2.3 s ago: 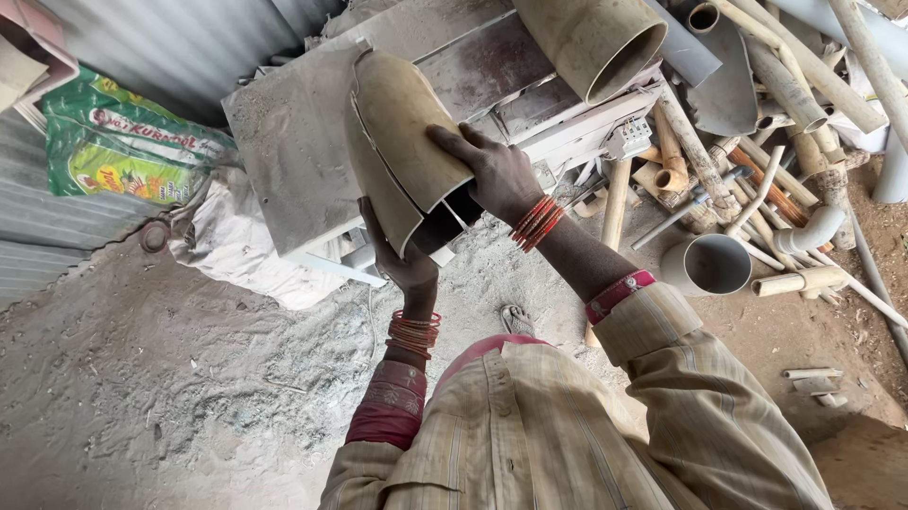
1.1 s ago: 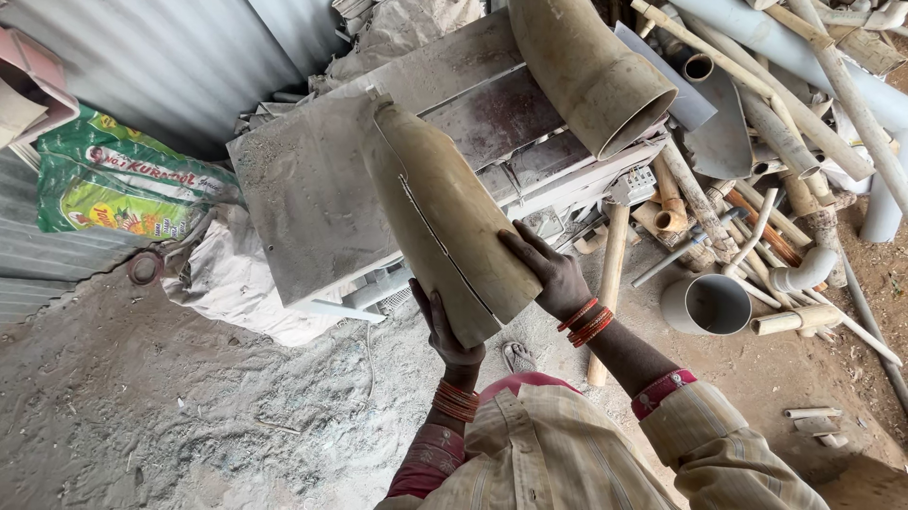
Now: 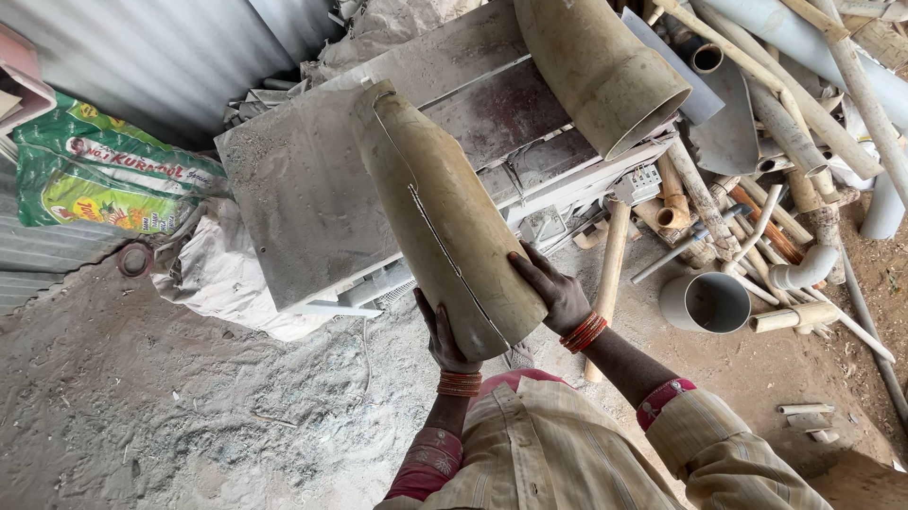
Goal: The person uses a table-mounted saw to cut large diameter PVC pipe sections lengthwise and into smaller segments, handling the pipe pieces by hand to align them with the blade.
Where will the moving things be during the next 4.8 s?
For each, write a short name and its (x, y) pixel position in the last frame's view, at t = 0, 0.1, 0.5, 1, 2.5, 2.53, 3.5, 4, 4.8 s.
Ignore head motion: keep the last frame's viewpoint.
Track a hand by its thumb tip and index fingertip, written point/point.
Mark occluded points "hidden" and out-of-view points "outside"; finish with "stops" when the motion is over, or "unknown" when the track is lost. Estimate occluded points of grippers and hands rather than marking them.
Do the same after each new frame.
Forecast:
beige curved PVC pipe section: (444, 221) (443, 220) (438, 220) (436, 221) (426, 211) (426, 211) (429, 202) (427, 195) (423, 193)
left hand: (476, 325)/(436, 303) (475, 327)/(434, 304) (476, 326)/(429, 304) (473, 324)/(425, 304) (463, 310)/(412, 297) (464, 311)/(412, 297) (467, 313)/(456, 282) (461, 317)/(465, 274) (467, 318)/(470, 272)
right hand: (516, 294)/(516, 253) (517, 294)/(514, 255) (512, 299)/(508, 257) (508, 300)/(504, 257) (502, 280)/(488, 252) (501, 281)/(487, 253) (508, 275)/(489, 254) (502, 274)/(491, 247) (502, 270)/(488, 245)

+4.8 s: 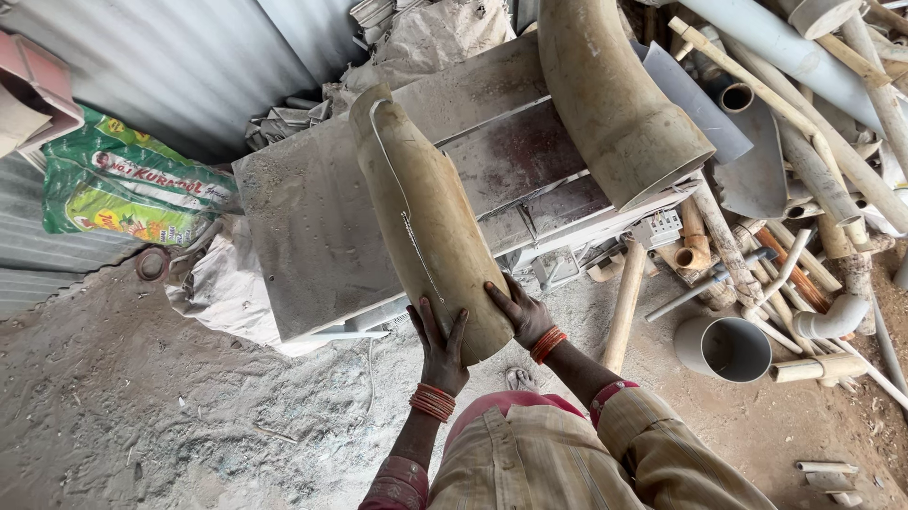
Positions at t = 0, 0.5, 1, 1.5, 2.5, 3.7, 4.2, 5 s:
beige curved PVC pipe section: (427, 224) (428, 209) (417, 209) (419, 209) (425, 171) (434, 195) (443, 199) (470, 161)
left hand: (461, 353)/(468, 311) (461, 338)/(465, 297) (454, 334)/(448, 291) (455, 342)/(453, 297) (451, 290)/(445, 241) (461, 316)/(465, 277) (473, 323)/(478, 285) (463, 293)/(477, 245)
right hand: (501, 307)/(488, 283) (503, 303)/(486, 270) (479, 315)/(446, 280) (483, 321)/(451, 286) (493, 270)/(447, 227) (502, 302)/(468, 272) (516, 304)/(479, 269) (528, 281)/(497, 239)

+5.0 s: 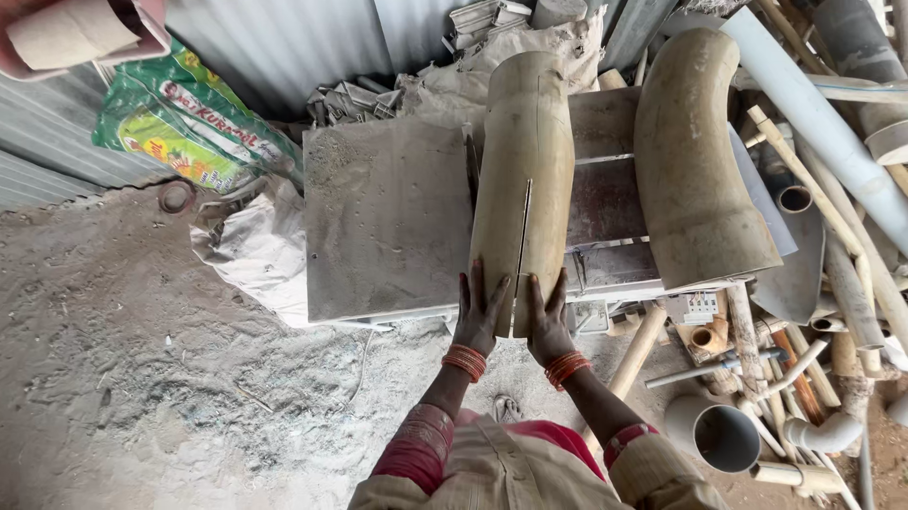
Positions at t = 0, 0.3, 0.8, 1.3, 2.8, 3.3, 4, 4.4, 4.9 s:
beige curved PVC pipe section: (524, 191) (521, 199) (571, 256) (554, 318) (483, 342) (494, 304) (524, 253) (509, 262) (501, 241)
left hand: (480, 315)/(509, 274) (495, 320)/(514, 279) (621, 402)/(630, 381) (665, 447)/(685, 422) (452, 434)/(414, 369) (479, 400)/(426, 333) (516, 331)/(460, 300) (510, 360)/(475, 334) (487, 359)/(470, 319)
right hand: (546, 320)/(531, 274) (551, 327)/(538, 280) (587, 399)/(605, 366) (612, 439)/(611, 422) (560, 386)/(561, 339) (574, 367)/(564, 310) (596, 302)/(584, 258) (569, 317)/(575, 283) (558, 356)/(537, 320)

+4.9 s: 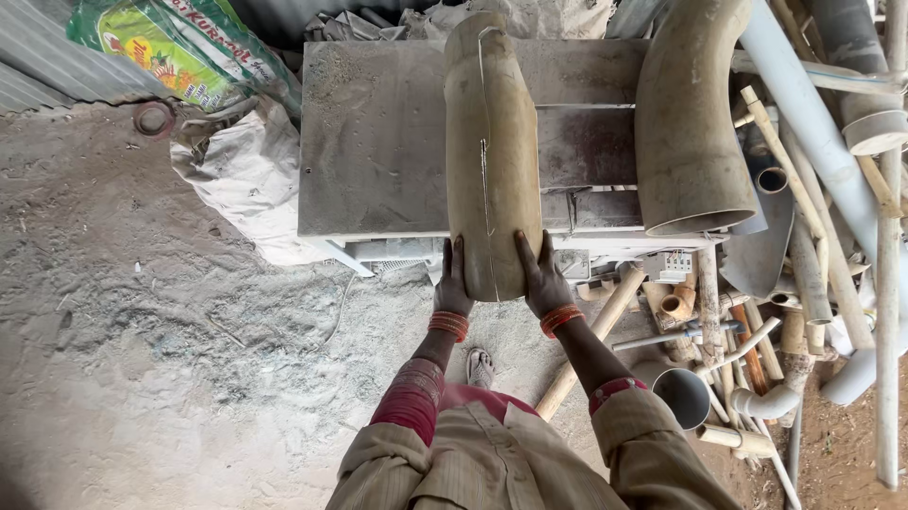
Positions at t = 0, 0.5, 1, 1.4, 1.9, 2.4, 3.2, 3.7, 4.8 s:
beige curved PVC pipe section: (492, 159) (493, 156) (485, 148) (485, 143) (485, 138) (483, 135) (484, 132) (482, 123) (482, 117)
left hand: (468, 277)/(455, 235) (478, 281)/(481, 233) (478, 275)/(468, 230) (469, 273)/(470, 226) (465, 270)/(470, 220) (464, 269)/(466, 217) (464, 268)/(465, 212) (463, 260)/(462, 203) (461, 250)/(460, 190)
right hand: (535, 275)/(519, 233) (531, 273)/(521, 231) (524, 266)/(507, 220) (516, 267)/(495, 219) (508, 266)/(494, 214) (508, 261)/(491, 211) (505, 262)/(492, 205) (510, 251)/(489, 196) (510, 240)/(488, 182)

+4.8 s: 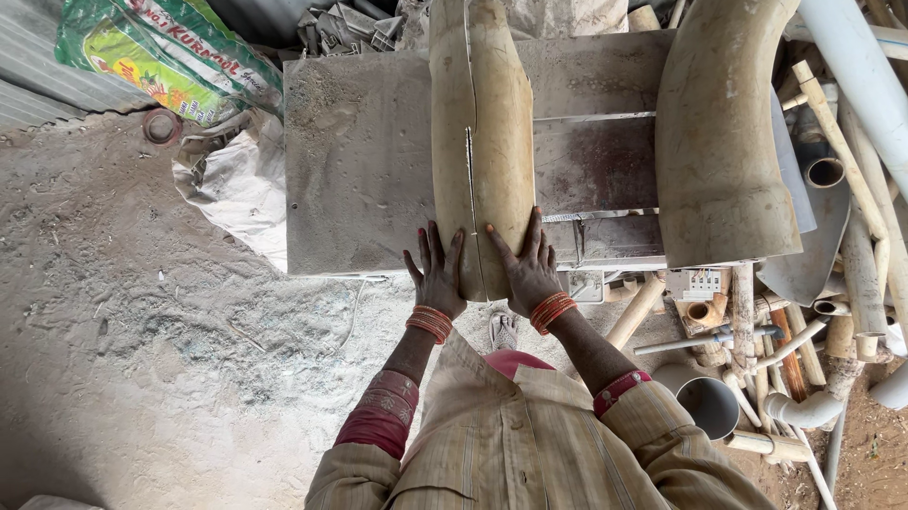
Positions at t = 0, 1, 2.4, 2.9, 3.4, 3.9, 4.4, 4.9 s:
beige curved PVC pipe section: (482, 144) (514, 144) (519, 156) (572, 187) (559, 171) (599, 154) (582, 172) (558, 215)
curved PVC pipe half with dark interior: hidden (448, 152) (419, 153) (394, 170) (390, 167) (404, 211) (360, 286) (332, 215)
left hand: (462, 287)/(459, 229) (457, 276)/(450, 217) (404, 251)/(380, 209) (401, 288)/(384, 271) (375, 250)/(371, 252) (398, 304)/(392, 300) (376, 373)/(376, 364) (319, 301)/(314, 295)
right hand: (514, 283)/(488, 225) (520, 279)/(505, 212) (517, 272)/(533, 213) (587, 303)/(611, 264) (588, 231)/(597, 226) (615, 220)/(620, 214) (595, 245)/(602, 245) (581, 292)/(580, 277)

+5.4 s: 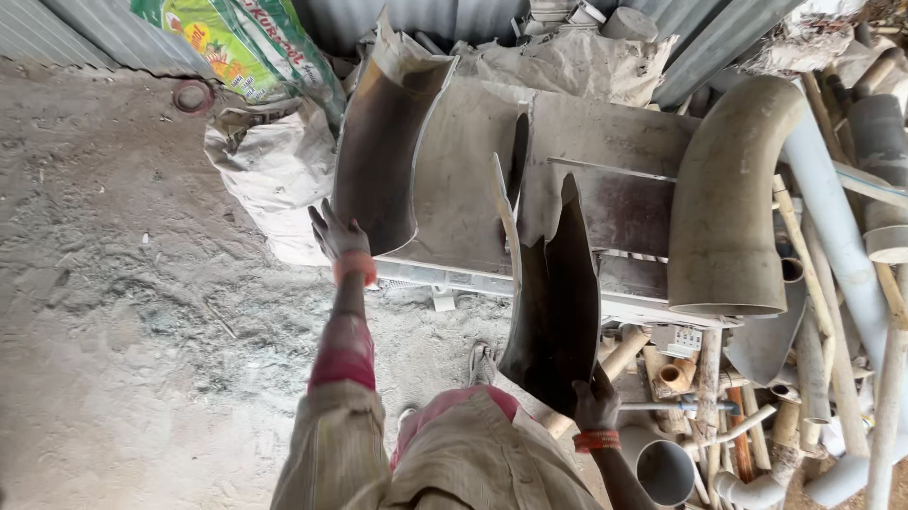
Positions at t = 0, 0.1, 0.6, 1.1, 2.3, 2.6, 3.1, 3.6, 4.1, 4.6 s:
beige curved PVC pipe section: (553, 305) (550, 302) (530, 257) (521, 260) (526, 236) (524, 232) (523, 229) (522, 223) (523, 220) (521, 214)
left hand: (349, 216)/(322, 192) (370, 257)/(348, 233) (501, 301)/(481, 307) (487, 308)/(477, 316) (502, 274)/(490, 290) (501, 273)/(489, 291) (499, 271)/(488, 287) (496, 265)/(484, 281) (494, 260)/(483, 279) (493, 253)/(483, 271)
right hand: (579, 378)/(589, 353) (577, 377)/(592, 352) (558, 332)/(571, 306) (552, 336)/(564, 311) (565, 280)/(575, 274) (562, 278)/(573, 272) (560, 275)/(570, 271) (556, 270)/(569, 265) (554, 266)/(567, 260) (551, 262)/(567, 256)

